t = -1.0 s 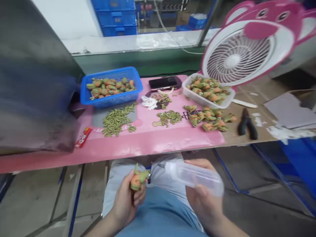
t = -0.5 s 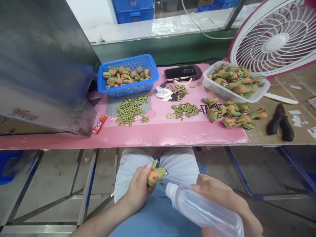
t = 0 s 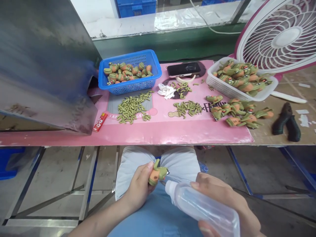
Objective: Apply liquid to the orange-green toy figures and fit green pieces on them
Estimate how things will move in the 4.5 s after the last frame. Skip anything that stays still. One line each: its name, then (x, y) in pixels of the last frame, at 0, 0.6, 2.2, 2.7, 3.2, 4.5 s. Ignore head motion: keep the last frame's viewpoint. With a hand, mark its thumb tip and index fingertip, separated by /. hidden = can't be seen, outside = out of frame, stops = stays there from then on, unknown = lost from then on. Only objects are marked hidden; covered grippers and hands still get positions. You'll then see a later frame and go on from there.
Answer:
clear squeeze bottle with needle tip: (203, 208) (201, 205) (173, 136) (164, 122) stops
orange-green toy figure: (157, 174) (156, 174) (131, 146) hidden hidden (142, 159)
left hand: (155, 159)/(163, 181) (154, 159)/(161, 180) (131, 136)/(134, 152) unknown
right hand: (205, 222)/(194, 187) (203, 215)/(192, 188) (170, 143)/(175, 135) (179, 121)/(180, 114) (181, 113)/(183, 112) (189, 110)/(186, 109)

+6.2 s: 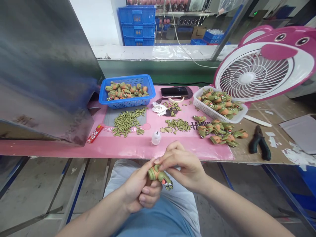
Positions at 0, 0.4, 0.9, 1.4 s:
orange-green toy figure: (159, 176) (158, 171) (162, 161) (162, 161)
small curved green piece: (159, 172) (158, 161) (159, 152) (159, 152)
left hand: (150, 160)/(153, 185) (157, 154)/(153, 181) (148, 163)/(156, 151) (150, 160)/(158, 149)
right hand: (162, 164)/(161, 173) (169, 164)/(163, 155) (159, 168)/(164, 164) (160, 166)/(163, 161)

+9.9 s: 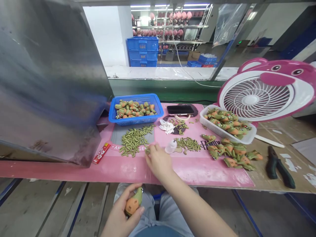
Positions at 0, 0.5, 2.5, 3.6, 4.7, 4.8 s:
orange-green toy figure: (134, 202) (125, 206) hidden (176, 213) (187, 224) (186, 224)
left hand: (139, 206)/(139, 188) (127, 217)/(131, 190) unknown
right hand: (150, 154)/(149, 151) (138, 149)/(140, 147) (185, 114)/(185, 109) (198, 203)/(177, 198) outside/(191, 219) outside/(191, 219)

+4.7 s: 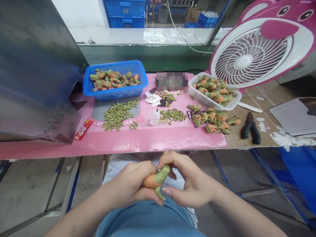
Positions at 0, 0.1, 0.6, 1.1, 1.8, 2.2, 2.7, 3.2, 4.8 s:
clear squeeze bottle with needle tip: (156, 117) (156, 117) (156, 117) (156, 117) (156, 117) (154, 117) (170, 167) (173, 199) (164, 199)
orange-green toy figure: (156, 178) (156, 178) (156, 178) (153, 177) (146, 165) (139, 165) (129, 170) (133, 176) (132, 176)
small curved green piece: (159, 194) (159, 193) (158, 193) (156, 191) hidden hidden (129, 160) (138, 168) (137, 168)
left hand: (166, 203)/(162, 181) (166, 200)/(163, 179) (162, 205)/(159, 178) (161, 198)/(157, 181) (144, 164)/(145, 172) (133, 160)/(136, 162) (123, 161)/(133, 167) (129, 165)/(137, 174) (129, 165)/(137, 174)
right hand: (163, 190)/(159, 174) (163, 188)/(159, 173) (161, 187)/(157, 172) (158, 185)/(155, 171) (157, 145)/(153, 147) (150, 119)/(156, 114) (168, 172)/(167, 158) (170, 196)/(163, 180) (165, 207)/(157, 183)

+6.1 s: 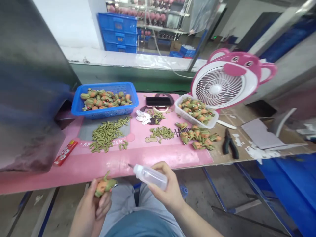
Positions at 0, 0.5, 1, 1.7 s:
clear squeeze bottle with needle tip: (151, 176) (140, 149) stops
orange-green toy figure: (105, 186) (113, 191) (122, 196) (136, 198)
small curved green piece: (106, 175) (114, 179) (123, 183) hidden
right hand: (147, 183)/(151, 173) (152, 150)/(154, 138) (161, 140)/(159, 141) (144, 186)/(140, 189)

